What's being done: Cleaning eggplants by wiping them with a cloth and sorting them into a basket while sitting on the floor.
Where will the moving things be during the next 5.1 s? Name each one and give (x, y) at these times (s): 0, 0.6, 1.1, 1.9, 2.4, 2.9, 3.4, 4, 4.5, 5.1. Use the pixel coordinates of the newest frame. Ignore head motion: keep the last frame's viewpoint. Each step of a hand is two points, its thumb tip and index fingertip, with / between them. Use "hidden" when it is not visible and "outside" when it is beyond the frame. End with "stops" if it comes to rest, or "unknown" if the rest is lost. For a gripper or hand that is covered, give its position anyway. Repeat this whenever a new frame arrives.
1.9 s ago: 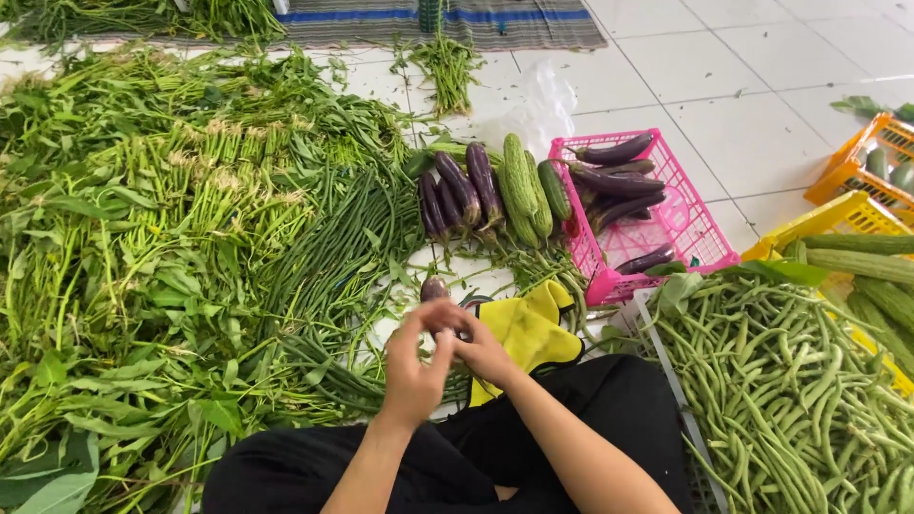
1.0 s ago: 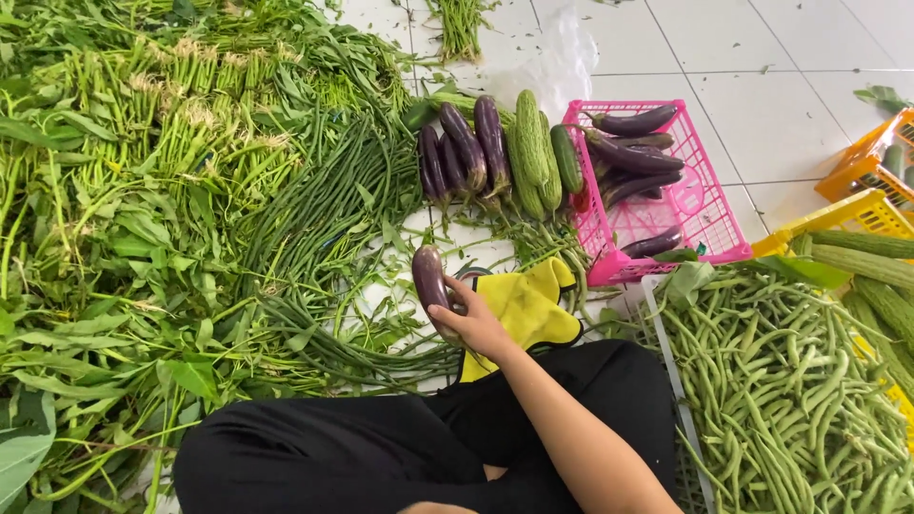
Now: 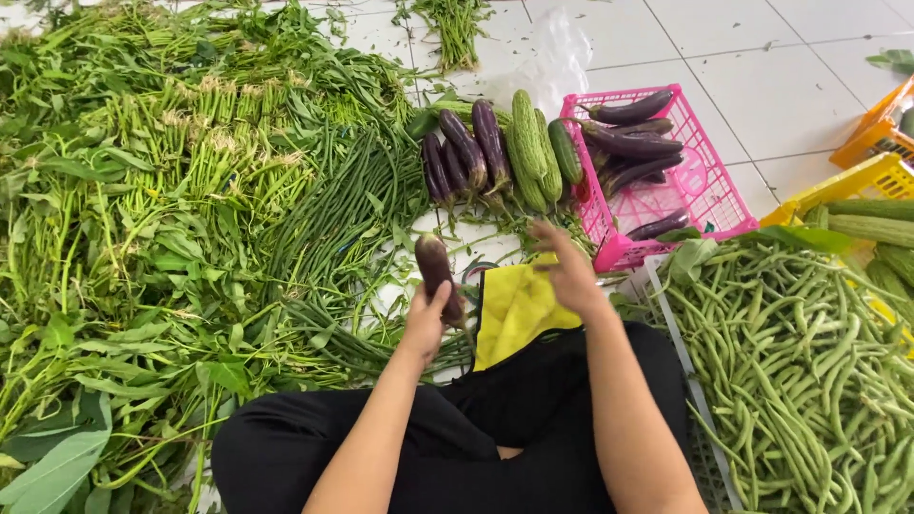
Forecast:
purple eggplant: (438, 277) (405, 282) (427, 272) (434, 268) (460, 261) hidden hidden (474, 266) (475, 263) (464, 260)
yellow and grey cloth: (517, 308) (522, 306) (517, 296) (484, 263) (490, 259) (450, 264) (450, 278) (523, 301) (480, 313) (479, 298)
left hand: (449, 284)/(451, 282) (404, 269)/(422, 292) (439, 277)/(432, 282) (417, 267)/(433, 260) (453, 262)/(474, 231) (411, 272)/(445, 262) (412, 281)/(442, 268) (491, 276)/(475, 261) (488, 282)/(470, 237) (469, 286)/(458, 247)
right hand: (555, 274)/(534, 218) (539, 287)/(570, 285) (539, 256)/(541, 259) (493, 300)/(483, 255) (477, 279)/(463, 293) (443, 310)/(431, 277) (449, 302)/(437, 267) (520, 252)/(493, 269) (477, 273)/(468, 269) (471, 278)/(466, 280)

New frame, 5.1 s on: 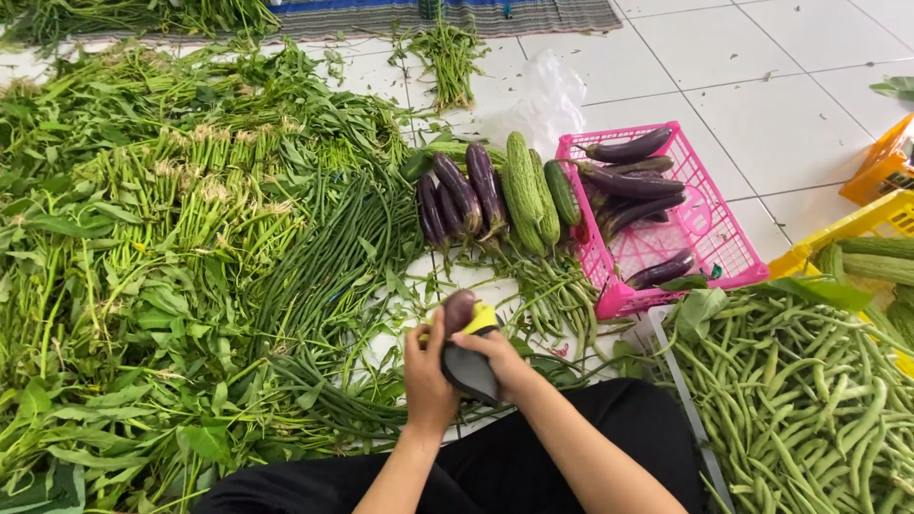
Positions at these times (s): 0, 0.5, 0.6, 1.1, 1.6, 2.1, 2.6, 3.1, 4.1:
purple eggplant: (454, 320) (462, 324) (465, 350) (418, 322) (452, 324) (476, 350) (449, 383) (430, 364) (393, 327)
yellow and grey cloth: (471, 360) (470, 365) (486, 363) (439, 358) (467, 360) (482, 325) (449, 327) (444, 333) (431, 377)
left hand: (459, 349)/(446, 309) (470, 352)/(458, 327) (473, 357)/(462, 330) (423, 318)/(417, 305) (460, 344)/(445, 307) (488, 358)/(471, 326) (438, 345)/(453, 336) (423, 332)/(425, 315) (409, 324)/(386, 305)
right hand: (461, 340)/(457, 338) (480, 330)/(461, 337) (507, 313)/(488, 321) (448, 384)/(443, 398) (469, 357)/(455, 369) (518, 314)/(504, 319) (451, 350)/(447, 328) (450, 359)/(439, 340) (437, 397)/(426, 408)

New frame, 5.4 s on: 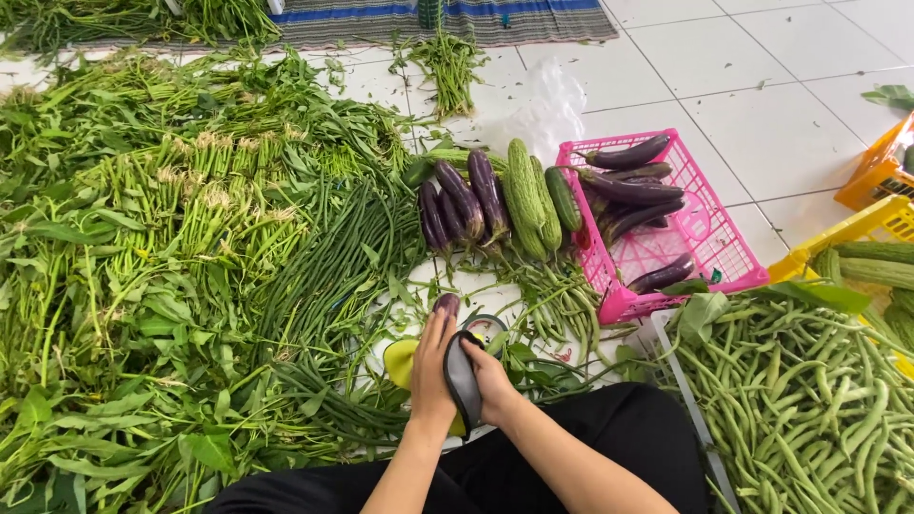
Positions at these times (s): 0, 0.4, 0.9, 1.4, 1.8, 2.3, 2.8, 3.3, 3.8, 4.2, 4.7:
purple eggplant: (446, 317) (433, 324) (416, 334) hidden hidden hidden (465, 393) (460, 376) (403, 339) (387, 328) (454, 377)
yellow and grey cloth: (454, 376) (482, 316) (453, 368) (462, 332) (445, 347) (457, 329) (471, 349) (473, 337) (429, 357) (416, 371) (461, 337)
left hand: (463, 348)/(456, 317) (469, 371)/(468, 324) (436, 331)/(401, 309) (446, 347)/(468, 350) (403, 347)/(457, 352) (438, 351)/(453, 346) (465, 370)/(471, 368) (433, 354)/(473, 366) (396, 356)/(412, 362) (378, 337)/(384, 339) (436, 356)/(457, 361)
right hand: (467, 344)/(445, 355) (517, 305)/(491, 306) (467, 358)/(443, 367) (458, 354)/(454, 331) (444, 364)/(437, 358) (448, 371)/(439, 350) (472, 332)/(472, 348) (498, 318)/(476, 327) (425, 385)/(427, 390) (412, 404)/(413, 418) (473, 327)/(456, 339)

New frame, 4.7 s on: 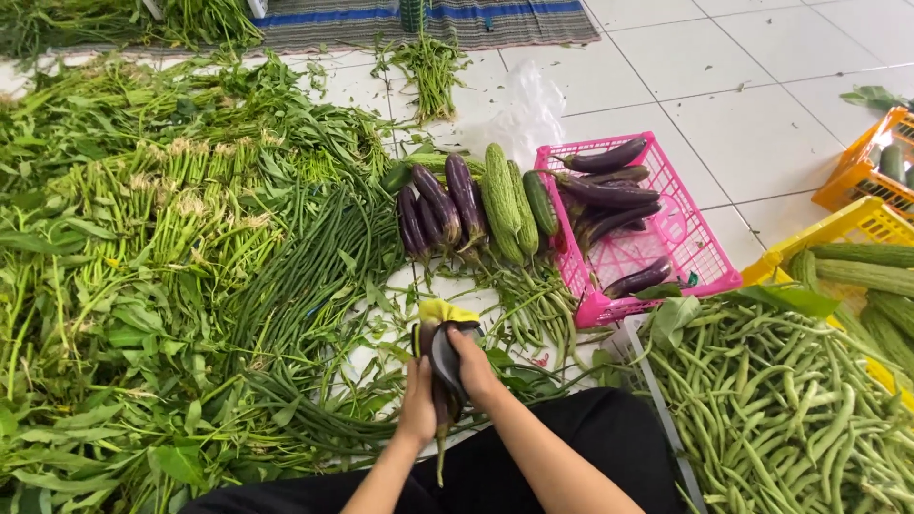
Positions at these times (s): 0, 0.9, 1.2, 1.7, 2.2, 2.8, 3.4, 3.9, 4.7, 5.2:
purple eggplant: (437, 383) (389, 338) (442, 411) (382, 337) hidden hidden (407, 343) (412, 342) (434, 346) (418, 345)
yellow and grey cloth: (446, 343) (408, 375) (439, 355) (413, 371) (455, 338) (418, 343) (439, 349) (442, 350) (449, 346) (437, 343)
left hand: (420, 361)/(441, 367) (385, 347)/(405, 343) (417, 358)/(432, 355) (378, 343)/(395, 336) (444, 368)/(451, 365) (406, 355)/(413, 356) (430, 371)/(418, 350) (431, 374)/(423, 345) (442, 381)/(438, 349) (400, 351)/(430, 360)
right hand: (457, 333)/(441, 345) (410, 392)/(404, 389) (441, 343)/(437, 342) (424, 385)/(417, 393) (478, 331)/(468, 322) (425, 387)/(414, 384) (440, 355)/(434, 354) (443, 349)/(438, 351) (465, 338)/(457, 330) (427, 368)/(420, 359)

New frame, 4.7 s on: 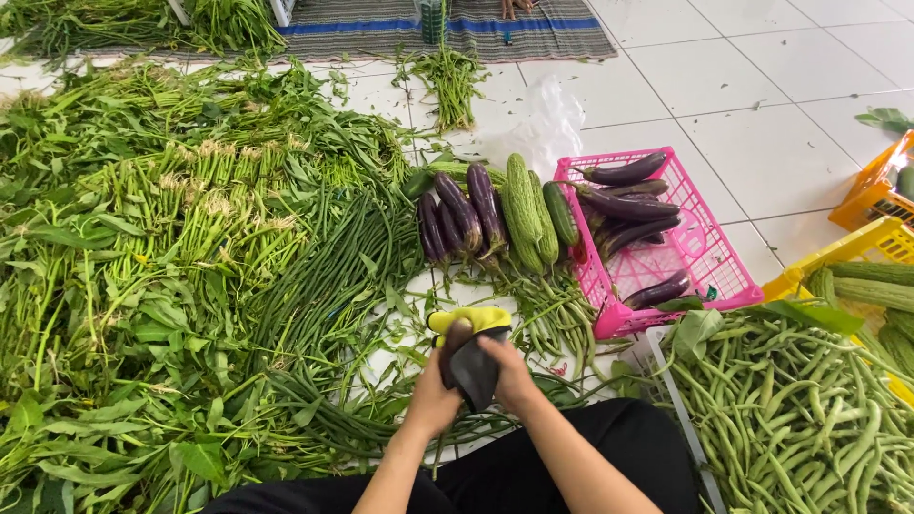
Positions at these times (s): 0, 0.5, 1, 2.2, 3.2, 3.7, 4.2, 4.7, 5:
purple eggplant: (454, 350) (437, 349) hidden (384, 341) (454, 334) (446, 333) (453, 347) (433, 280) (409, 210)
yellow and grey cloth: (473, 350) (462, 346) (460, 333) (437, 408) (492, 389) stops
left hand: (462, 385)/(458, 353) (420, 354)/(448, 363) (421, 350)/(449, 339) (386, 338)/(391, 351) (454, 353)/(443, 331) (441, 348)/(435, 330) (437, 357)/(435, 336) (453, 358)/(456, 340) (466, 370)/(477, 358)
right hand: (486, 343)/(477, 334) (449, 371)/(440, 362) (440, 379)/(434, 357) (458, 423)/(443, 417) (453, 364)/(458, 340) (435, 381)/(459, 346) (447, 367)/(461, 359) (439, 317)/(447, 285) (424, 244)/(412, 216)

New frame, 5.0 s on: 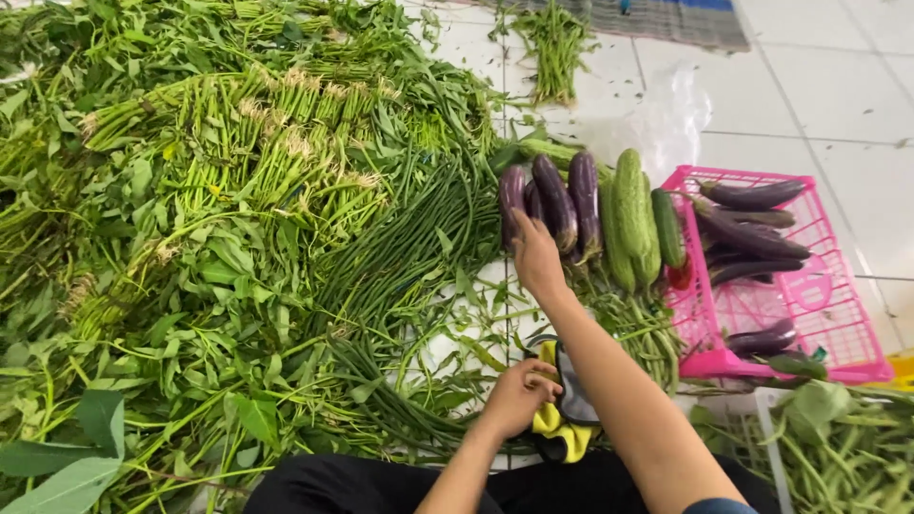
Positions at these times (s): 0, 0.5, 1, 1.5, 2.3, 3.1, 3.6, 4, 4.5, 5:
yellow and grey cloth: (563, 404) (563, 404) (563, 404) (563, 404) (563, 404) (563, 404) (563, 404) (546, 414) (544, 393) (550, 395)
slender purple eggplant: (760, 340) (760, 340) (760, 340) (760, 340) (770, 312) (677, 265) (484, 350) (467, 353) (505, 351) (515, 368)
left hand: (545, 387)/(555, 376) (552, 386)/(562, 371) (543, 383)/(553, 371) (527, 382)/(530, 371) (527, 384)/(532, 377) (526, 356)/(542, 364) (469, 348)/(498, 358) (446, 339)/(479, 347) (478, 334)/(508, 347) (485, 346)/(517, 361)
right hand: (519, 243)/(513, 211) (503, 217)/(507, 194) (565, 216)/(590, 160) (689, 322)/(712, 295) (710, 296)/(723, 291) (653, 317)/(644, 315) (508, 440)/(494, 427) (550, 397)/(551, 367) (551, 384)/(568, 371) (573, 370)/(570, 360)

